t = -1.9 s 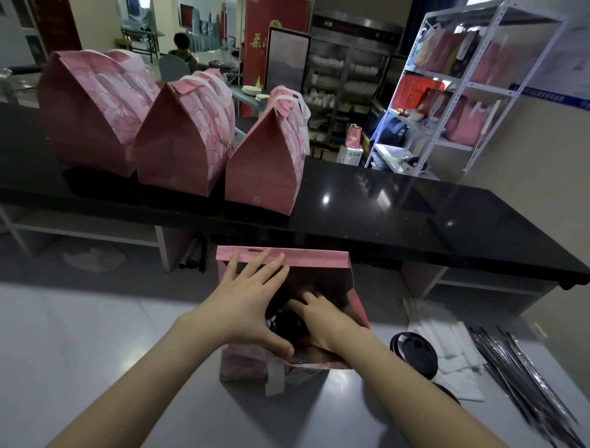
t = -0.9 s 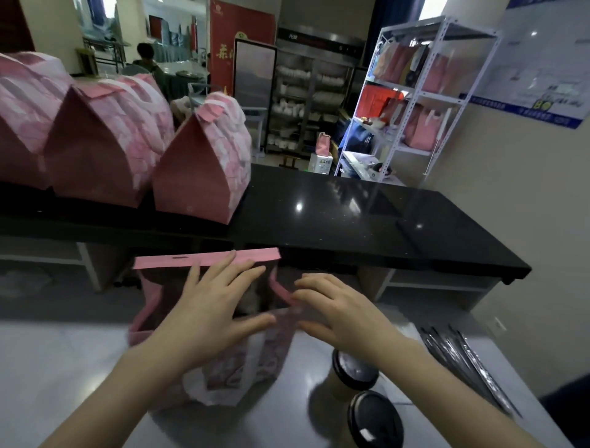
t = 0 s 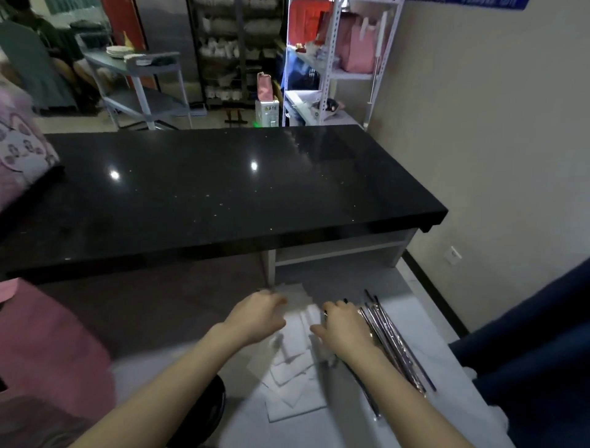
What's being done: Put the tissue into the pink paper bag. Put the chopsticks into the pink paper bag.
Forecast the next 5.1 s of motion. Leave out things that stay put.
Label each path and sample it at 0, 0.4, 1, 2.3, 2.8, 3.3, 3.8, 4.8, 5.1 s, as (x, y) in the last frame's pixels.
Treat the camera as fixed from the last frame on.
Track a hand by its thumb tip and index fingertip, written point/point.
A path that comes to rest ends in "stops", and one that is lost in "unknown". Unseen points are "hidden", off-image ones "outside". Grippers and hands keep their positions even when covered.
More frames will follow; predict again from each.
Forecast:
pink paper bag with white handles: (51, 365) (51, 365) (51, 365) (51, 365) (80, 371) (59, 378) (13, 397) outside outside
white tissue: (295, 331) (295, 335) (282, 340) (119, 319) outside outside outside hidden hidden
left hand: (285, 318)/(285, 297) (289, 319)/(288, 305) (280, 300)/(276, 306) (85, 316)/(74, 295) outside outside outside (358, 367)/(361, 358) (360, 351)/(369, 336)
right hand: (312, 324)/(325, 311) (318, 314)/(317, 314) (293, 325)/(294, 316) (120, 319)/(111, 301) outside outside outside (388, 389)/(394, 372) (387, 373)/(389, 365)

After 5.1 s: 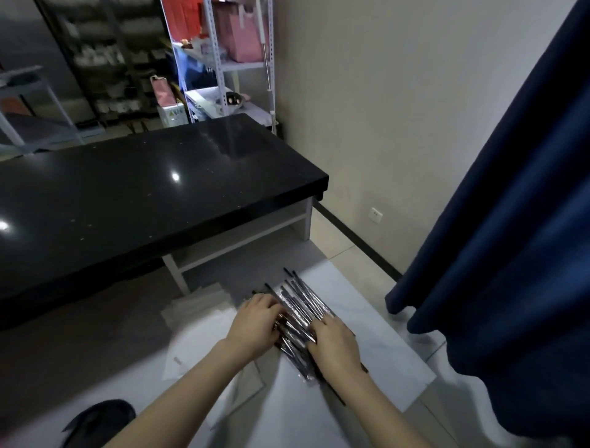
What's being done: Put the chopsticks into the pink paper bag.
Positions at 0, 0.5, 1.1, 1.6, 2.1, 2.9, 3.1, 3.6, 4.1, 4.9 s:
plastic-wrapped dark chopsticks: (297, 328) (296, 311) (52, 349) outside outside hidden hidden hidden hidden hidden
left hand: (279, 326)/(287, 309) (277, 307)/(278, 300) (17, 372)/(8, 361) outside outside outside outside outside outside outside
right hand: (308, 336)/(310, 328) (319, 320)/(316, 317) (87, 340)/(65, 318) outside outside outside outside outside outside outside

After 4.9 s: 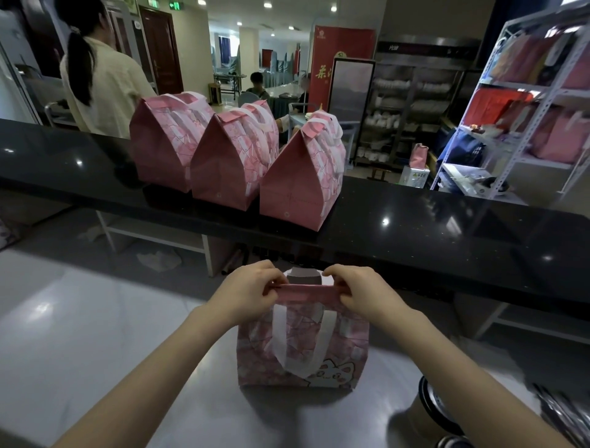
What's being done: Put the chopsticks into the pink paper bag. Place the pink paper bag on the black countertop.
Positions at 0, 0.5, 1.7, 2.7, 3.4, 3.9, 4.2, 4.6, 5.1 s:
pink paper bag with white handles: (302, 334) (297, 338) (284, 340) (114, 402) outside outside outside (65, 141) (105, 136)
left hand: (275, 287)/(287, 282) (294, 289)/(299, 286) (225, 342)/(237, 337) outside/(43, 429) outside outside outside (45, 173)/(39, 138) (86, 162)/(76, 133)
right hand: (341, 291)/(324, 275) (306, 292)/(301, 290) (324, 372)/(330, 344) outside/(152, 418) outside outside outside/(11, 156) (61, 175)/(86, 133) (108, 170)/(123, 139)

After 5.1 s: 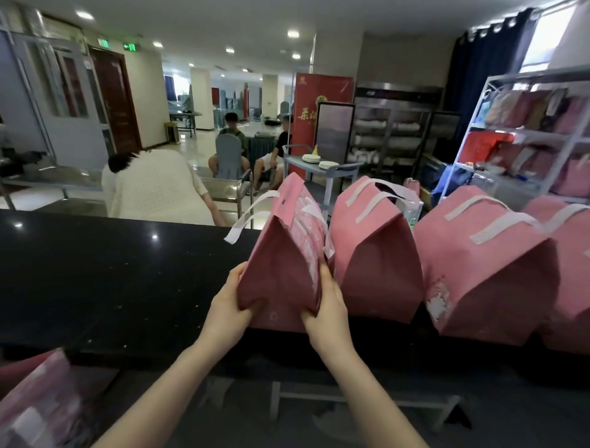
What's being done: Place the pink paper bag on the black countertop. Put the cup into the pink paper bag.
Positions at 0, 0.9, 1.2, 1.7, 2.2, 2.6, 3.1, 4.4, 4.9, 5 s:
pink paper bag with white handles: (284, 257) outside stops
pink paper bag with white handles: (37, 406) outside outside outside outside outside outside outside outside outside
left hand: (266, 303)/(254, 261) outside outside outside outside outside outside outside outside outside
right hand: (303, 311)/(321, 260) (76, 421)/(46, 394) outside outside outside outside outside outside outside outside

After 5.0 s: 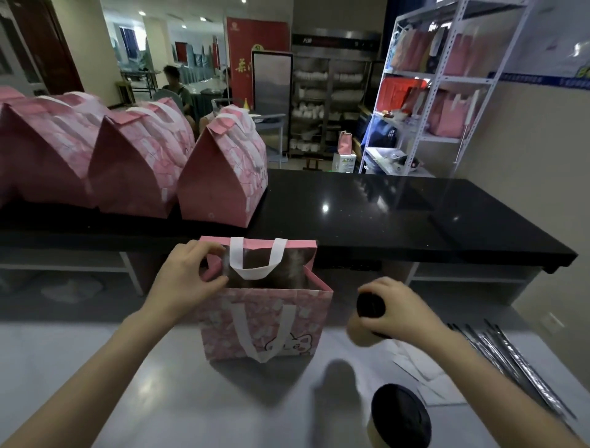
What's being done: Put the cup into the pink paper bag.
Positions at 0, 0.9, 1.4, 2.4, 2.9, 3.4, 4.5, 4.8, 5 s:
pink paper bag with white handles: (263, 305) (255, 310) (250, 314) (242, 307) (239, 303) (241, 305) (261, 312) (258, 320) (257, 323)
paper cup with black lid: (369, 319) (251, 304) (234, 312) (237, 310) (231, 304) (220, 297) hidden hidden hidden
paper cup with black lid: (399, 419) (399, 419) (399, 419) (399, 419) (399, 419) (399, 419) (364, 288) (276, 298) (271, 321)
left hand: (224, 278)/(222, 253) (234, 352)/(237, 266) (221, 350)/(216, 266) (216, 332)/(217, 277) (213, 326)/(219, 273) (230, 308)/(236, 250) (266, 335)/(271, 258) (263, 341)/(262, 258) (255, 344)/(257, 260)
right hand: (360, 319)/(355, 289) (240, 315)/(237, 278) (226, 322)/(225, 286) (248, 318)/(229, 290) (247, 316)/(226, 285) (259, 310)/(256, 282) (373, 320)/(353, 245) (281, 317)/(251, 263) (280, 333)/(248, 295)

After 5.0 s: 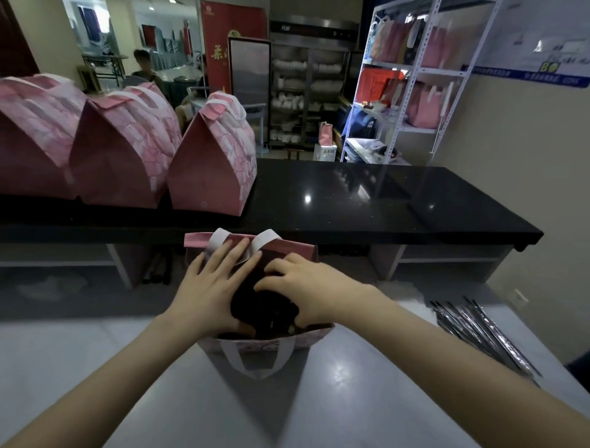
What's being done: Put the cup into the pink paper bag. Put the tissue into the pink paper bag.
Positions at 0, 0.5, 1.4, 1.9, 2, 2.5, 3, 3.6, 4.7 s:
pink paper bag with white handles: (261, 307) (271, 310) (273, 310) (276, 309) (276, 309) (272, 306) (266, 305) (275, 301) (255, 295)
paper cup with black lid: (275, 305) (309, 316) (285, 317) (287, 317) (285, 317) (271, 318) (269, 308) (274, 285) hidden
left hand: (260, 327)/(258, 246) (245, 350)/(260, 259) (252, 346)/(258, 251) (253, 344)/(255, 249) (255, 344)/(257, 251) (255, 342)/(254, 249) (259, 319)/(251, 241) (263, 295)/(256, 240) (403, 315)/(398, 305)
right hand: (285, 315)/(252, 280) (317, 330)/(290, 292) (299, 321)/(277, 284) (296, 332)/(278, 289) (296, 330)/(276, 290) (285, 327)/(265, 292) (274, 321)/(255, 279) (324, 305)/(316, 284) (432, 317)/(421, 304)

